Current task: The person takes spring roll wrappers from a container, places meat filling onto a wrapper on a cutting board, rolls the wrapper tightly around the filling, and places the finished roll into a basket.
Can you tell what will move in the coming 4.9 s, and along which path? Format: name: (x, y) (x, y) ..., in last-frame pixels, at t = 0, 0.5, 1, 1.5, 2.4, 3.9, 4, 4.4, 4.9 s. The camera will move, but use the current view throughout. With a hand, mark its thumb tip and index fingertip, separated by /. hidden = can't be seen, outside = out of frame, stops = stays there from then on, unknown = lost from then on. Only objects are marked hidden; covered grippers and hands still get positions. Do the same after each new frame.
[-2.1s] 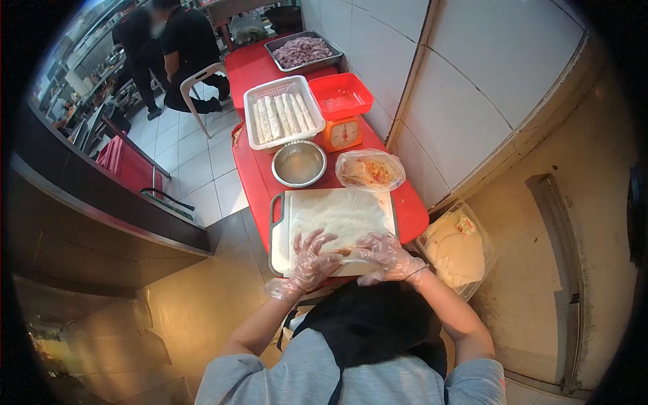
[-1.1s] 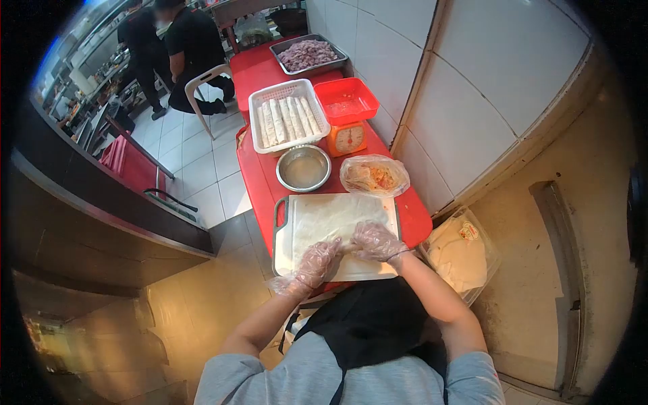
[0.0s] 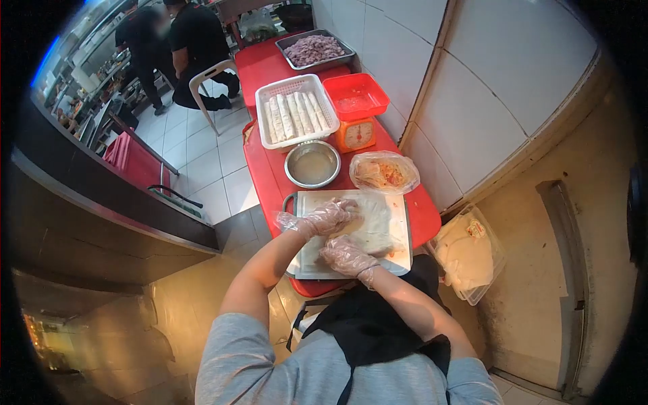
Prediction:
left hand: (344, 224)/(360, 220) (378, 223)/(386, 217) (379, 222)/(386, 217) (379, 222)/(388, 217) (375, 258)/(372, 254) (353, 265)/(355, 250) (334, 261)/(336, 254) (327, 263)/(332, 256) (368, 265)/(369, 260)
right hand: (324, 261)/(327, 257) (365, 261)/(365, 249) (362, 261)/(361, 252) (343, 260)/(344, 254) (376, 257)/(379, 251) (368, 252)/(366, 248) (368, 257)/(365, 251) (367, 264)/(360, 255) (396, 258)/(395, 256)

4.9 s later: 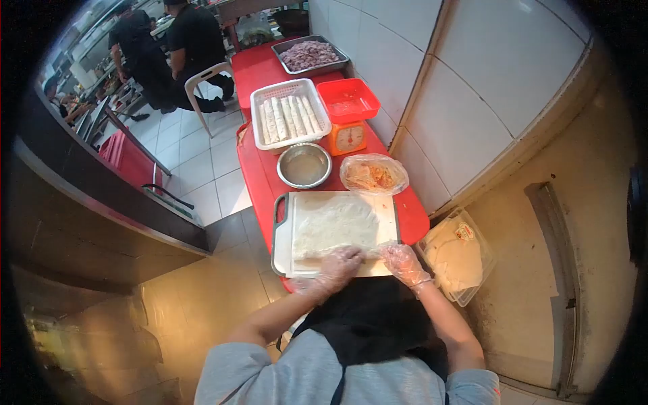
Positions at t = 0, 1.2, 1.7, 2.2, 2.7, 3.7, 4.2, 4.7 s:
left hand: (358, 264)/(359, 259) (292, 244)/(288, 250) (303, 249)/(289, 239) (303, 250)/(289, 240) (310, 255)/(296, 240) (307, 248)/(310, 239) (309, 227)/(307, 214) (307, 257)/(306, 245)
right hand: (385, 258)/(385, 255) (316, 255)/(308, 246) (307, 223)/(304, 209) (307, 232)/(300, 219) (319, 263)/(309, 250) (318, 246)/(311, 233) (318, 260)/(310, 253) (343, 256)/(344, 253)

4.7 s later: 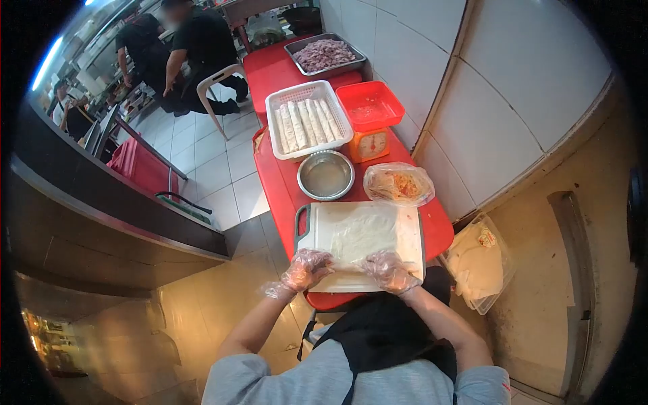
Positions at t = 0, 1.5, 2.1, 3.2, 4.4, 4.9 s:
left hand: (330, 272)/(329, 260) (331, 251)/(335, 231) (368, 270)/(373, 260) (401, 267)/(406, 261) (404, 269)/(410, 263) (407, 268)/(410, 262)
right hand: (366, 270)/(368, 267) (364, 266)/(362, 260) (409, 267)/(409, 264) (417, 259)/(416, 254) (418, 264)/(417, 265) (414, 256)/(413, 262)

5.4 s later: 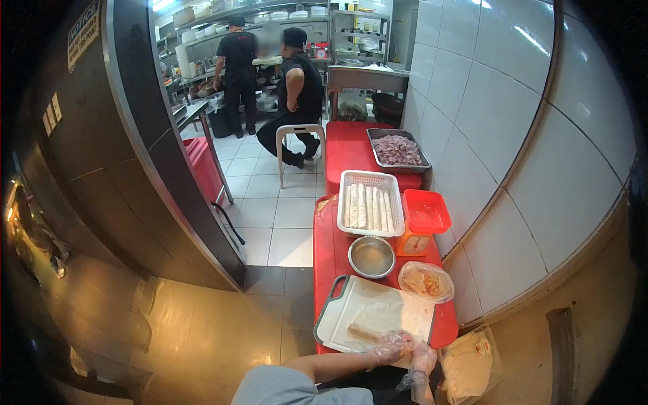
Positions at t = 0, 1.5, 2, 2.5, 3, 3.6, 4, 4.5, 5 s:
left hand: (407, 350)/(409, 347) (389, 349)/(396, 332) (393, 353)/(403, 337) (401, 351)/(407, 332) (402, 336)/(408, 320) (396, 342)/(403, 327) (398, 333)/(403, 320) (378, 343)/(382, 334) (395, 346)/(398, 342)
right hand: (418, 344)/(415, 349) (406, 348)/(406, 332) (409, 337)/(404, 322) (409, 338)/(409, 317) (402, 333)/(413, 315) (396, 343)/(408, 323) (395, 340)/(407, 314) (393, 354)/(407, 330) (393, 355)/(403, 332)

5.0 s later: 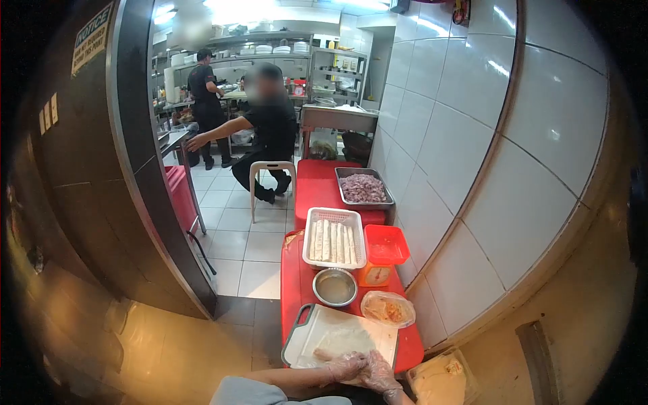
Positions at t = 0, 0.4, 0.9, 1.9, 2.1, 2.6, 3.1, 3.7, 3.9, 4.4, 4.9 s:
left hand: (360, 369)/(364, 364) (341, 365)/(340, 359) (324, 359)/(325, 347) (324, 347)/(328, 329) (325, 344)/(330, 325) (327, 333)/(333, 316) (332, 345)/(339, 336) (334, 362)/(337, 358) (344, 365)/(345, 361) (349, 365)/(351, 364) (349, 365)/(349, 362)

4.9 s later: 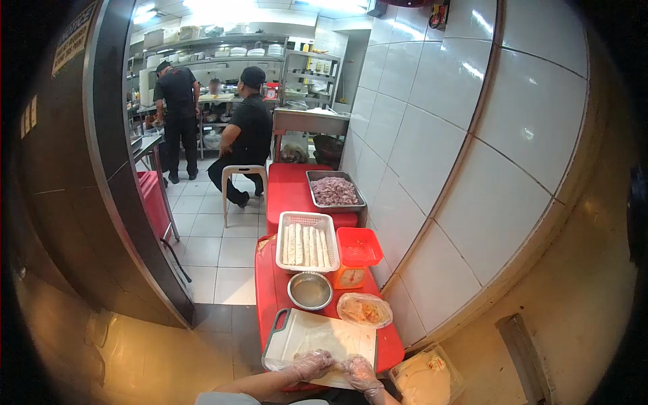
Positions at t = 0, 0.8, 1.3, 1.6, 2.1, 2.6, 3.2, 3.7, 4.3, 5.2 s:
left hand: (331, 367)/(330, 365) (330, 367)/(329, 366) (332, 368)/(328, 365) (326, 369)/(326, 364) (330, 371)/(333, 367) (312, 364)/(312, 362) (297, 357)/(303, 349) (307, 346)/(312, 331) (307, 335)/(309, 319) (301, 340)/(309, 327)
right hand: (345, 374)/(343, 366) (345, 373)/(344, 367) (343, 367)/(344, 364) (344, 368)/(346, 364) (350, 373)/(352, 369) (351, 375)/(354, 371) (350, 371)/(351, 355) (331, 335)/(332, 324) (323, 322)/(322, 312) (354, 353)/(359, 338)

